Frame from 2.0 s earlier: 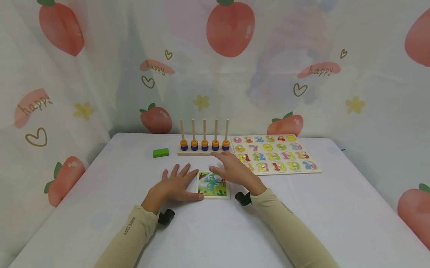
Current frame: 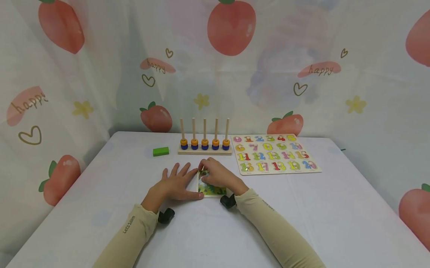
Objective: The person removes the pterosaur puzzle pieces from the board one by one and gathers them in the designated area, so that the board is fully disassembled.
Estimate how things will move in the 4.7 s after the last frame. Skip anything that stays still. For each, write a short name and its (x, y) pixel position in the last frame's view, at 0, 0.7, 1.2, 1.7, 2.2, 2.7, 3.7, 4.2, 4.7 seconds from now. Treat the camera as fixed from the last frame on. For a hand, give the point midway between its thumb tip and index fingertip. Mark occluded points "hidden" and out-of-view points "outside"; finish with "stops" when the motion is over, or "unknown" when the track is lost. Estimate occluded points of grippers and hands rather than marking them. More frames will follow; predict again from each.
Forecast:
jigsaw piece with brown and green corner: (203, 172) (204, 171) (215, 167) (239, 167) (270, 170) (298, 174) (297, 178) stops
right hand: (209, 175) (213, 170) (227, 165) (250, 166) (279, 167) (308, 169) (308, 174) (279, 158) (240, 155)

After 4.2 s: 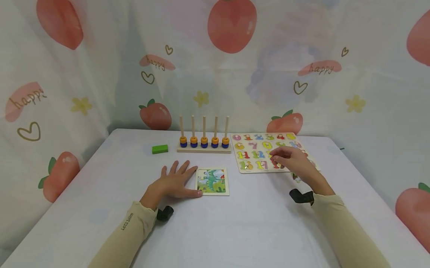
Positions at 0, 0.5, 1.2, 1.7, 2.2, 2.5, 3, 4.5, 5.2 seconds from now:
jigsaw piece with teal dinosaur pattern: (212, 173) (212, 173) (212, 173) (211, 172) (211, 172) (210, 171) (211, 172) (227, 167) (253, 161)
right hand: (278, 156) (239, 154) (215, 171) (214, 175) (215, 173) (217, 169) (219, 169) (239, 164) (265, 158)

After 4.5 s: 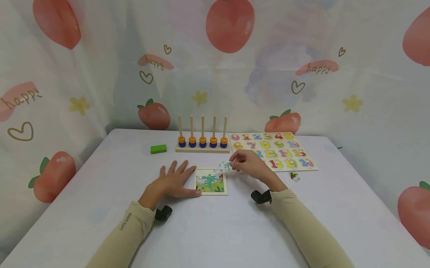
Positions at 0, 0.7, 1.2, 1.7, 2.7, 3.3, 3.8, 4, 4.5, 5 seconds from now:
jigsaw piece with teal dinosaur pattern: (226, 166) (252, 160) (272, 156) (290, 155) (314, 173) (312, 179) stops
right hand: (238, 163) (263, 157) (283, 152) (301, 151) (328, 170) (324, 177) unknown

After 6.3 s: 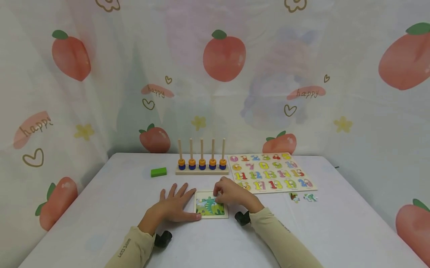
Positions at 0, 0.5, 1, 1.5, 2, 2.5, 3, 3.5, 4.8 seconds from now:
pale blue jigsaw piece with red spot: (218, 194) (218, 194) (216, 192) (231, 182) (266, 176) (290, 179) (305, 184) (323, 190) (323, 198)
right hand: (224, 199) (225, 194) (225, 188) (240, 178) (271, 173) (297, 177) (313, 181) (331, 186) (331, 193)

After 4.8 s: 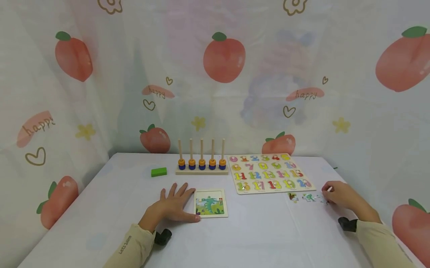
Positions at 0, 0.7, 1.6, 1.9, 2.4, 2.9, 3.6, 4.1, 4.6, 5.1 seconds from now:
right hand: (329, 193) (300, 178) (255, 178) (243, 180) (223, 187) (212, 198) (211, 203) (211, 200) (211, 198) (209, 196)

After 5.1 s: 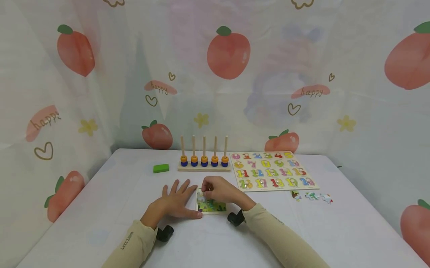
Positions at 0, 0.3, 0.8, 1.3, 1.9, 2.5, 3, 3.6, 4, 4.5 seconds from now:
pale blue and white jigsaw piece: (202, 197) (204, 194) (222, 191) (241, 192) (263, 194) (286, 198) (299, 205) (302, 206) stops
right hand: (211, 193) (215, 190) (232, 186) (250, 187) (271, 191) (295, 195) (308, 201) (309, 202) (310, 201) (304, 195)

